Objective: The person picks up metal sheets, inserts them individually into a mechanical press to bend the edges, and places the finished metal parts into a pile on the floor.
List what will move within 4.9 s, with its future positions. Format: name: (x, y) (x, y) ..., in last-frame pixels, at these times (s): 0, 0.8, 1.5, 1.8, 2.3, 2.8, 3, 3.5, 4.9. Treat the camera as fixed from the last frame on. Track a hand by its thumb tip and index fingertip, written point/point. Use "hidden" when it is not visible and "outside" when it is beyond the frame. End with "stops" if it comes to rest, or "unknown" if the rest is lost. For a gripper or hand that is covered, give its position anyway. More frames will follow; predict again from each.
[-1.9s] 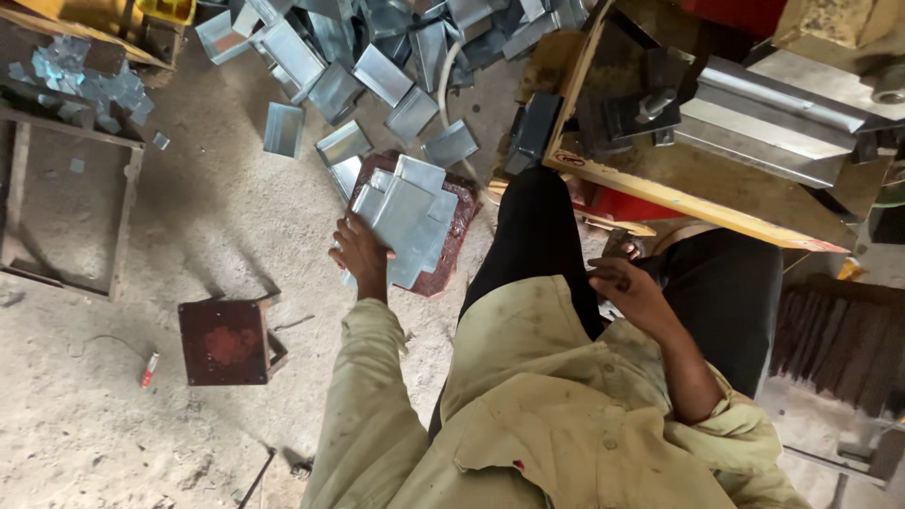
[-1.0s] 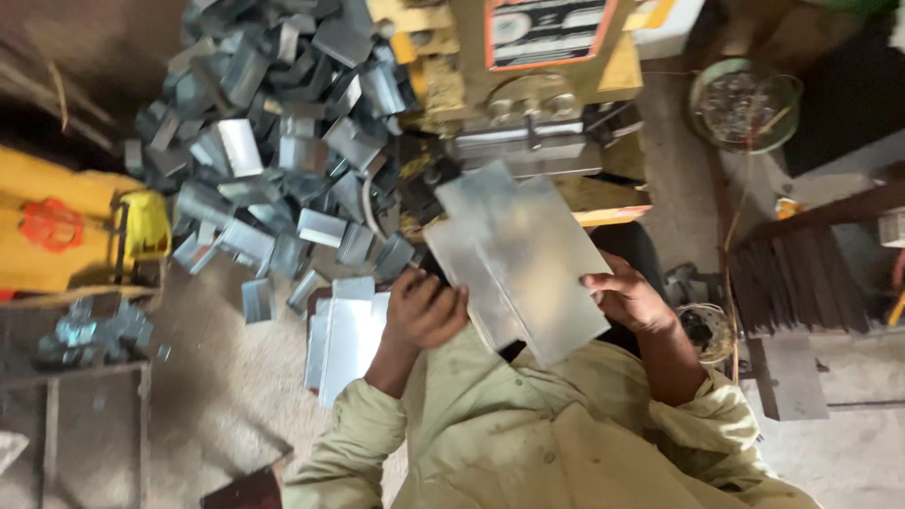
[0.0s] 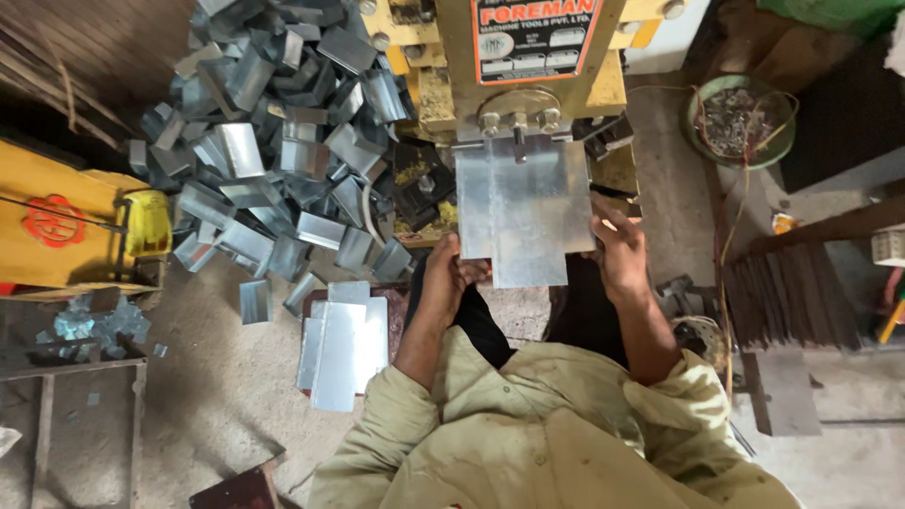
notched galvanized metal sheet: (525, 209) (538, 212) (517, 213) (518, 211) (533, 184) (524, 206) (519, 210) (520, 175) (515, 183)
left hand: (451, 238)/(470, 241) (471, 274)/(516, 257) (464, 247)/(460, 229) (446, 234)/(473, 238) (430, 237)/(466, 235) (464, 243)/(472, 226) (478, 247)/(471, 216) (495, 249)/(504, 239) (474, 210)/(452, 184)
right hand: (596, 219)/(591, 198) (547, 298)/(534, 272) (609, 241)/(566, 244) (622, 215)/(573, 221) (647, 197)/(579, 207) (554, 246)/(539, 240) (537, 252)/(521, 252) (551, 247)/(531, 241) (549, 210)/(573, 173)

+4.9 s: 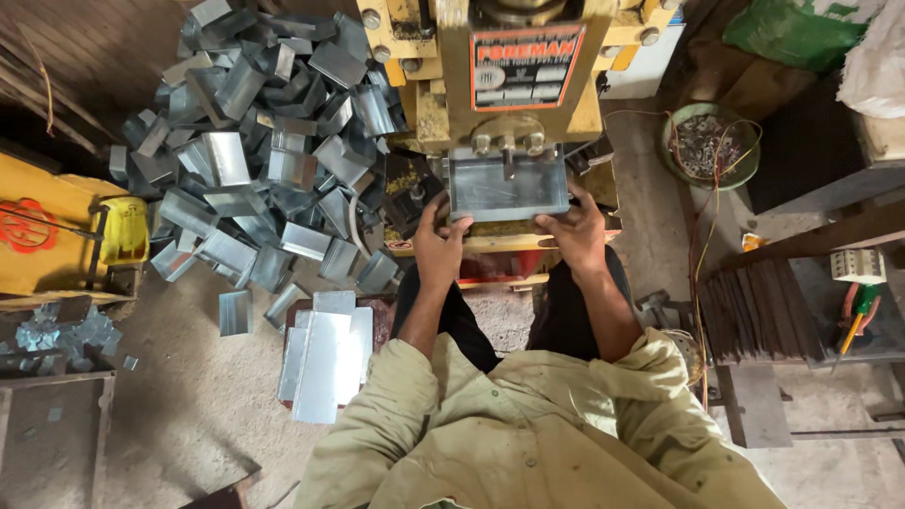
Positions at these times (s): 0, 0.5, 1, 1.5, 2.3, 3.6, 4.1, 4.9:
notched galvanized metal sheet: (508, 188) (509, 187) (478, 302) (479, 328) (480, 326) (477, 302) (473, 304) hidden
left hand: (468, 215)/(447, 189) (462, 231)/(445, 203) (447, 314)/(435, 302) (444, 344)/(439, 336) (446, 341)/(442, 339) (450, 330)/(428, 304) (439, 338)/(432, 322) (226, 279)/(226, 258)
right hand: (540, 214)/(563, 179) (556, 215)/(565, 184) (530, 310)/(542, 287) (521, 336)/(532, 311) (523, 332)/(533, 311) (526, 318)/(534, 292) (535, 317)/(529, 294) (518, 325)/(512, 323)

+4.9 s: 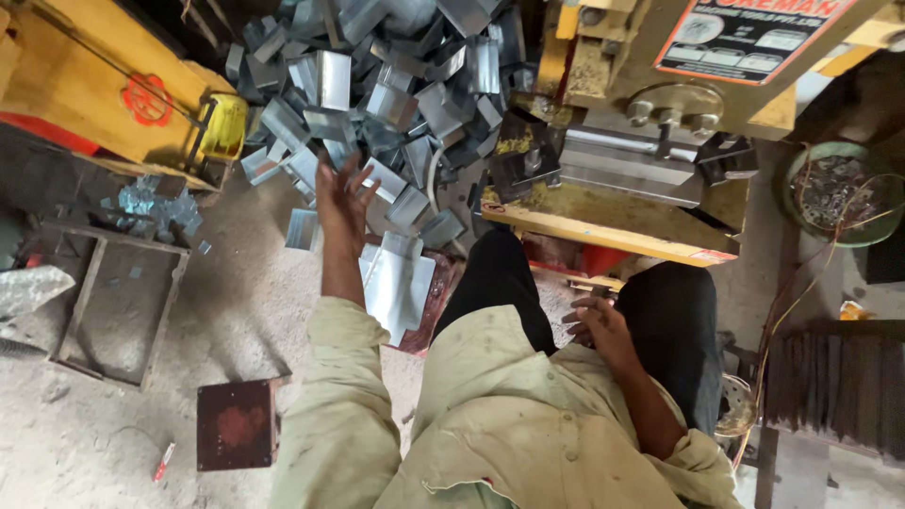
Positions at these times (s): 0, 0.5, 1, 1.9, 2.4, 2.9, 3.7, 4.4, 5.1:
notched galvanized metal sheet: (392, 290) (385, 282) (391, 196) (608, 200) (612, 191) (623, 174) (669, 204) (621, 197) (638, 157)
left hand: (325, 175)/(325, 155) (361, 306)/(355, 317) (407, 280)/(405, 254) (534, 217)/(541, 198) (526, 187)/(546, 205) (529, 187)/(553, 196) (589, 294)/(614, 245) (545, 210)/(547, 217) (517, 188)/(549, 209)
right hand: (582, 312)/(576, 307) (596, 279)/(590, 277) (555, 265)/(537, 254) (649, 253)/(674, 223) (685, 222)/(665, 206) (698, 178)/(687, 174) (653, 278)/(672, 268) (701, 247)/(664, 233) (741, 198)/(678, 202)

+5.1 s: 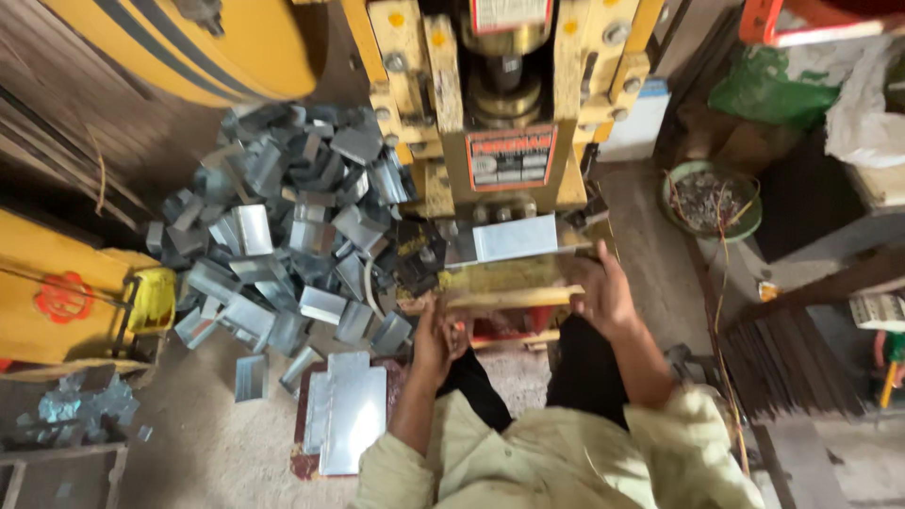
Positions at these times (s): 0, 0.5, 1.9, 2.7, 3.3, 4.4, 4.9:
notched galvanized metal sheet: (512, 242) (517, 257) (560, 297) (510, 241) (523, 231) hidden hidden
notched galvanized metal sheet: (351, 413) (351, 413) (351, 413) (351, 413) (351, 413) (351, 413) (327, 418)
left hand: (424, 299)/(461, 306) (481, 311)/(490, 299) (488, 295)/(511, 304) (478, 283)/(457, 259) (479, 278)/(462, 252) (249, 317)/(244, 305) (383, 437)/(331, 418)
right hand: (601, 247)/(560, 265) (554, 303)/(544, 298) (603, 260)/(563, 267) (540, 276)/(559, 240) (575, 254)/(573, 233) (447, 369)/(443, 355) (435, 387)/(431, 381)

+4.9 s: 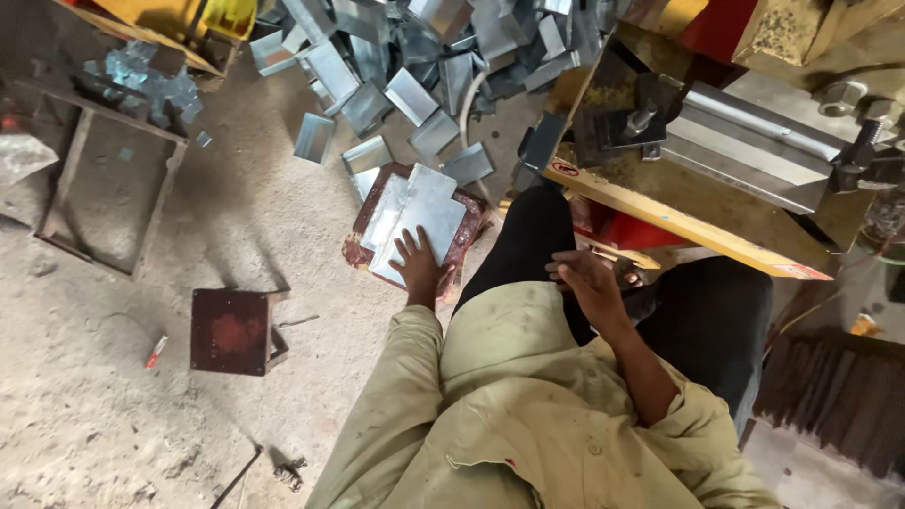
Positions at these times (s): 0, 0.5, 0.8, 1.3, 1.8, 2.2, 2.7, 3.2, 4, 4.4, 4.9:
notched galvanized metal sheet: (417, 223) (415, 212) (385, 211) (574, 221) (703, 271) (711, 255) (705, 192) (720, 187) (778, 193) (739, 190) (726, 179)
left hand: (455, 266)/(415, 223) (443, 252)/(420, 216) (367, 213)/(364, 213) (532, 213)/(531, 191) (632, 254)/(655, 240) (649, 219)/(668, 182) (629, 197)/(640, 195) (639, 177)/(655, 202) (690, 252)/(716, 219) (663, 221)/(667, 188) (645, 168)/(650, 190)
right hand: (564, 268)/(558, 257) (572, 268)/(567, 259) (575, 267)/(567, 259) (681, 285)/(670, 251) (743, 321)/(752, 300) (773, 318)/(831, 276) (778, 238)/(786, 219) (826, 220)/(801, 207) (742, 311)/(740, 269) (826, 267)/(782, 255) (842, 253)/(779, 228)

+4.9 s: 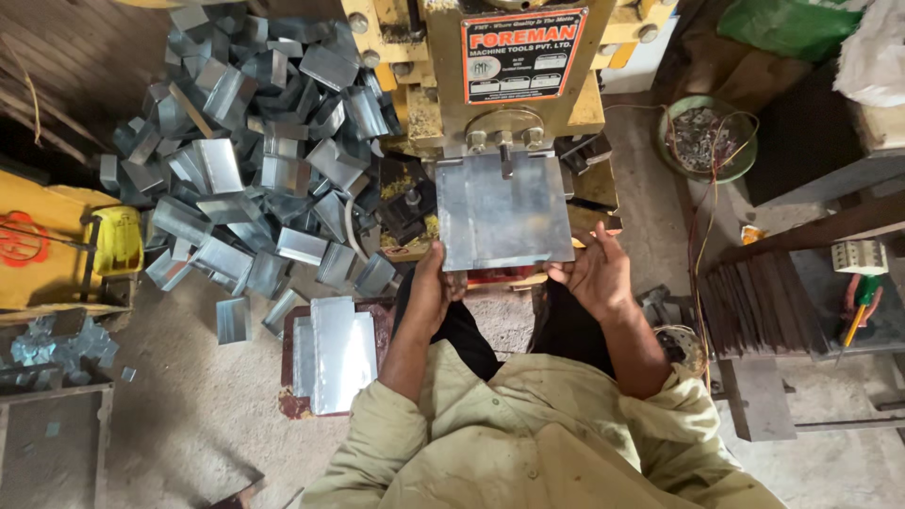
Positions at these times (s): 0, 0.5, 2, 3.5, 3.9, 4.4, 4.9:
notched galvanized metal sheet: (503, 213) (510, 207) (499, 202) (503, 191) (505, 192) (523, 189) (394, 309)
left hand: (435, 241)/(459, 249) (426, 244)/(480, 248) (469, 277)/(476, 276) (463, 229)/(449, 207) (465, 229)/(440, 203) (474, 236)/(457, 214) (370, 349)/(362, 338)
right hand: (602, 224)/(559, 227) (588, 201)/(566, 204) (509, 252)/(502, 254) (536, 223)/(560, 191) (539, 218)/(561, 188) (585, 214)/(589, 183) (448, 314)/(435, 288)

